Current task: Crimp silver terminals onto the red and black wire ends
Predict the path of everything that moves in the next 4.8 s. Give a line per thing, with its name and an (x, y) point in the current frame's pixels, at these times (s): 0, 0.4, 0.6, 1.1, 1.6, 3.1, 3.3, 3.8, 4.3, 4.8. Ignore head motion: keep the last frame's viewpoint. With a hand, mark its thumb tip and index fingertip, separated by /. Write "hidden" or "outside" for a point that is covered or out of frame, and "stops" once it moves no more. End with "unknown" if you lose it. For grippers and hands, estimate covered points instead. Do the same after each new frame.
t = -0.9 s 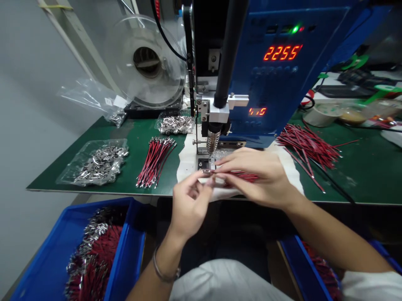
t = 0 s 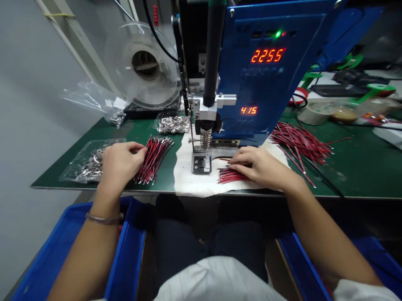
small silver terminal: hidden hidden hidden hidden (146, 148) (203, 156) stops
left hand: (146, 149)/(146, 151) (134, 147)/(128, 149) (103, 156)/(100, 156) (112, 165)/(111, 163) (141, 149)/(146, 149) (203, 153)/(202, 154) stops
right hand: (233, 165)/(229, 167) (231, 159)/(228, 161) (230, 159)/(230, 162) (234, 158)/(231, 161) (218, 155)/(211, 156) (213, 157)/(212, 159) stops

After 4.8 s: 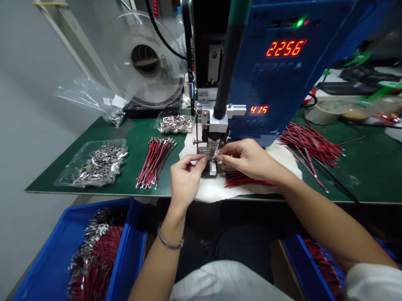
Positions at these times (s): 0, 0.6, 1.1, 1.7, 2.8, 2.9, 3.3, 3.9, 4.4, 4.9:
left hand: (208, 158)/(207, 157) (208, 158)/(207, 157) (207, 158)/(207, 157) (207, 159)/(206, 159) (196, 154)/(201, 165) (196, 154)/(201, 166) (197, 155)/(201, 167) (198, 155)/(201, 167) (198, 155)/(201, 167) (191, 154)/(195, 167)

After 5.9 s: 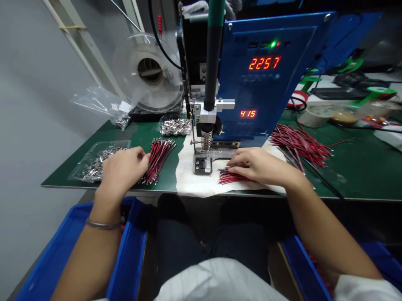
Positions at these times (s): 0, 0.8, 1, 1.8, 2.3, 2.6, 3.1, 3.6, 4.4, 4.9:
red and black wire pair: hidden (234, 165) (227, 157) (219, 153) stops
small silver terminal: hidden hidden (114, 159) (198, 149) (203, 154) stops
left hand: (151, 155)/(145, 162) (119, 163)/(113, 165) (112, 160)/(108, 163) (199, 147)/(195, 151) (202, 153)/(200, 153) (203, 154)/(203, 154) stops
right hand: (230, 168)/(227, 169) (233, 165)/(232, 169) (231, 159)/(231, 162) (214, 158)/(212, 159) stops

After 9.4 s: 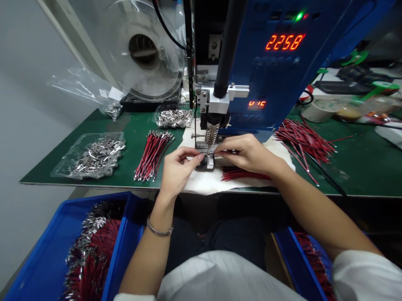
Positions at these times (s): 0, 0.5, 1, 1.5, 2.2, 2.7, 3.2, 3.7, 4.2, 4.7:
red and black wire pair: (224, 151) (224, 152) (225, 152) (224, 151) (225, 151) (224, 152) (226, 179) (220, 180) (174, 174) (149, 152)
small silver terminal: (207, 154) (210, 155) (211, 155) (210, 155) (211, 155) (210, 155) (210, 169) (211, 164) (176, 137) hidden
left hand: (204, 156)/(200, 155) (201, 152)/(198, 155) (201, 153)/(197, 156) (201, 153)/(197, 156) (200, 152)/(197, 155) (197, 148)/(197, 157) (227, 196)/(225, 186) (226, 196)/(230, 200) (177, 163)/(175, 173) (158, 148)/(146, 157)
right hand: (220, 155)/(214, 157) (219, 155)/(215, 156) (220, 154)/(215, 157) (219, 155)/(214, 156) (219, 155)/(214, 156) (220, 155)/(214, 157) (227, 180)/(219, 176) (220, 180)/(216, 174) (239, 169)/(236, 165) (244, 173)/(238, 168)

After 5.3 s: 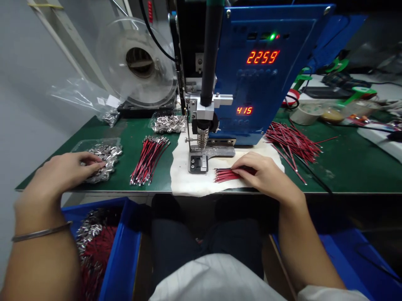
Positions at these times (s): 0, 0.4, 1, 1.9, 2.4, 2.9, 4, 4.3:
red and black wire pair: hidden (230, 160) (220, 152) stops
small silver terminal: hidden (102, 161) (186, 145) (196, 152) (201, 155) stops
left hand: (111, 163)/(99, 166) (104, 163)/(95, 164) (186, 147)/(184, 144) (195, 154)/(192, 150) (199, 156)/(198, 154) stops
right hand: (236, 169)/(232, 171) (236, 162)/(230, 165) (216, 155)/(213, 156) (212, 157)/(208, 157) stops

